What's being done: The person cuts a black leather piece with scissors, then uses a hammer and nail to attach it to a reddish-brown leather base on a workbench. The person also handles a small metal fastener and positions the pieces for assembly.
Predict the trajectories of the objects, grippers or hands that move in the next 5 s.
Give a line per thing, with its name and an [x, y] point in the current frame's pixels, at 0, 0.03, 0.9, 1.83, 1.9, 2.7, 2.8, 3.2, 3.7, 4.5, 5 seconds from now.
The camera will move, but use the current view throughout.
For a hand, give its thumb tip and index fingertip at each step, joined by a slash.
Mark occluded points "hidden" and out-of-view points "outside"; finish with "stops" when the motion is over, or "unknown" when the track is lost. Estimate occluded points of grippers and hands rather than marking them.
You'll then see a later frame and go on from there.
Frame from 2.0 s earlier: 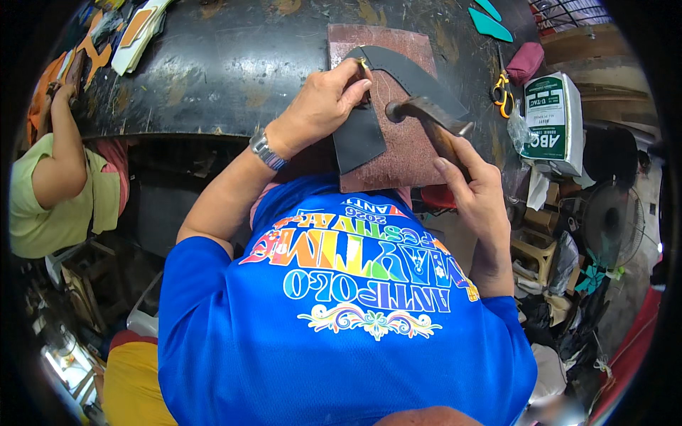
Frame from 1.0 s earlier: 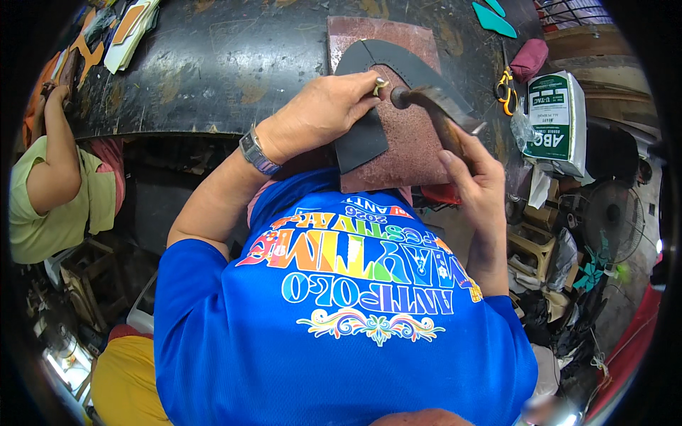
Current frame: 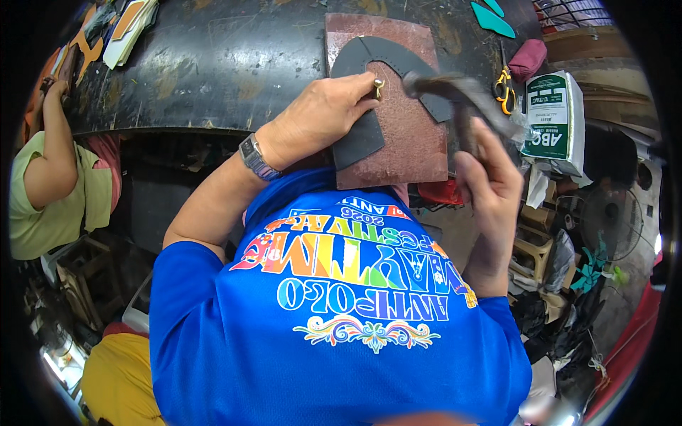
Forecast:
wooden-handled cobbler's hammer: [466, 117] [487, 119] [455, 131] [465, 135] [468, 135] [453, 147] [429, 157] [425, 158] [450, 145] [468, 143] [461, 147]
small metal punch: [378, 87] [380, 89] [372, 88] [374, 89] [376, 91] [366, 80] [372, 86] [365, 93] [370, 92] [375, 89] [378, 95]
right hand: [470, 154]/[473, 116] [481, 152]/[482, 115] [452, 168]/[455, 140] [459, 172]/[465, 148] [465, 174]/[473, 141] [446, 183]/[451, 148] [430, 187]/[434, 157] [427, 186]/[431, 158] [447, 179]/[452, 150] [460, 181]/[469, 141] [456, 183]/[464, 146]

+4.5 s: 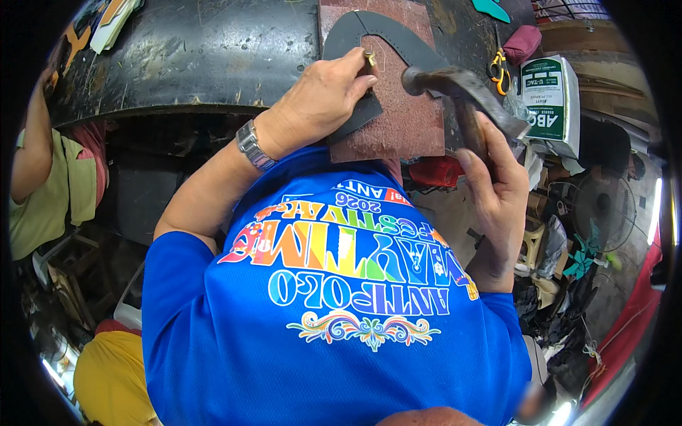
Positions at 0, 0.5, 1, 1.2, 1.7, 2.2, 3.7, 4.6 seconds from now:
wooden-handled cobbler's hammer: [467, 115] [460, 120] [455, 120] [468, 119] [538, 130] [468, 125] [464, 133] hidden
small metal punch: [370, 61] [373, 67] [378, 75] [376, 73] [395, 87] [372, 64] [379, 68] [242, 59]
left hand: [371, 81]/[368, 73] [372, 86]/[371, 77] [377, 94]/[370, 82] [373, 93]/[374, 81] [381, 102]/[382, 90] [375, 84]/[366, 76] [377, 92]/[373, 82] [251, 58]/[252, 53]
right hand: [460, 153]/[468, 113] [455, 156]/[462, 119] [452, 156]/[453, 128] [458, 154]/[468, 117] [519, 172]/[517, 124] [460, 162]/[468, 126] [459, 166]/[463, 136] [428, 54]/[436, 44]

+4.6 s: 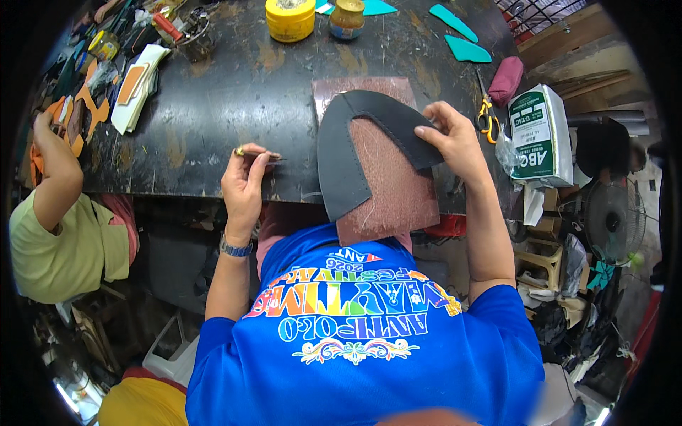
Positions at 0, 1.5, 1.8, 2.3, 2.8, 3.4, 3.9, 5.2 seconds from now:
wooden-handled cobbler's hammer: hidden [472, 166] [397, 143] [398, 144] [437, 80] [385, 129] [414, 113] [392, 92]
small metal punch: [256, 155] [304, 100] [312, 96] [326, 96] [336, 98] [331, 103] [267, 79] [304, 118]
U-shaped black leather piece: [360, 104] [332, 111] [335, 111] [337, 112] [345, 113] [342, 113] [331, 111] [356, 119]
left hand: [264, 154]/[264, 149] [312, 105]/[313, 101] [319, 106]/[321, 103] [327, 110]/[329, 101] [332, 113]/[331, 104] [330, 115]/[330, 105] [275, 83]/[278, 80] [309, 124]/[311, 114]
right hand: [416, 128]/[422, 115] [458, 176]/[462, 154] [394, 156]/[392, 131] [396, 157]/[395, 135] [422, 113]/[420, 77] [387, 143]/[382, 119] [414, 129]/[416, 105] [394, 126]/[398, 112]

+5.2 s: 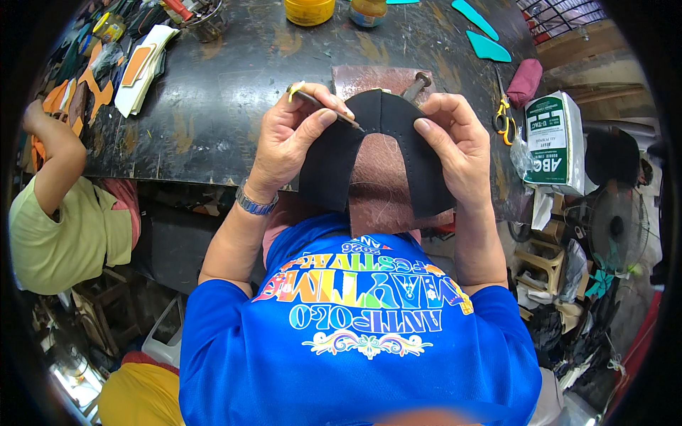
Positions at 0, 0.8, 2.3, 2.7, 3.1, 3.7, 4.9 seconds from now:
wooden-handled cobbler's hammer: [419, 87] [463, 118] [412, 113] [415, 120] stops
small metal punch: [325, 108] [360, 103] [254, 51] [250, 57] [243, 58] [216, 42] hidden
U-shaped black leather piece: [378, 112] [382, 124] [292, 74] [291, 78] [281, 86] [245, 73] [233, 59]
left hand: [330, 115]/[333, 104] [366, 114]/[368, 112] [256, 50]/[259, 49] [252, 54]/[252, 53] [246, 56]/[247, 54] [229, 49]/[229, 48] [218, 39]/[217, 40]
right hand: [418, 123]/[423, 108] [465, 134]/[470, 112] [429, 129]/[429, 103] [403, 76]/[400, 60] [388, 55]/[388, 37] [469, 193]/[475, 174] [469, 251]/[472, 235]

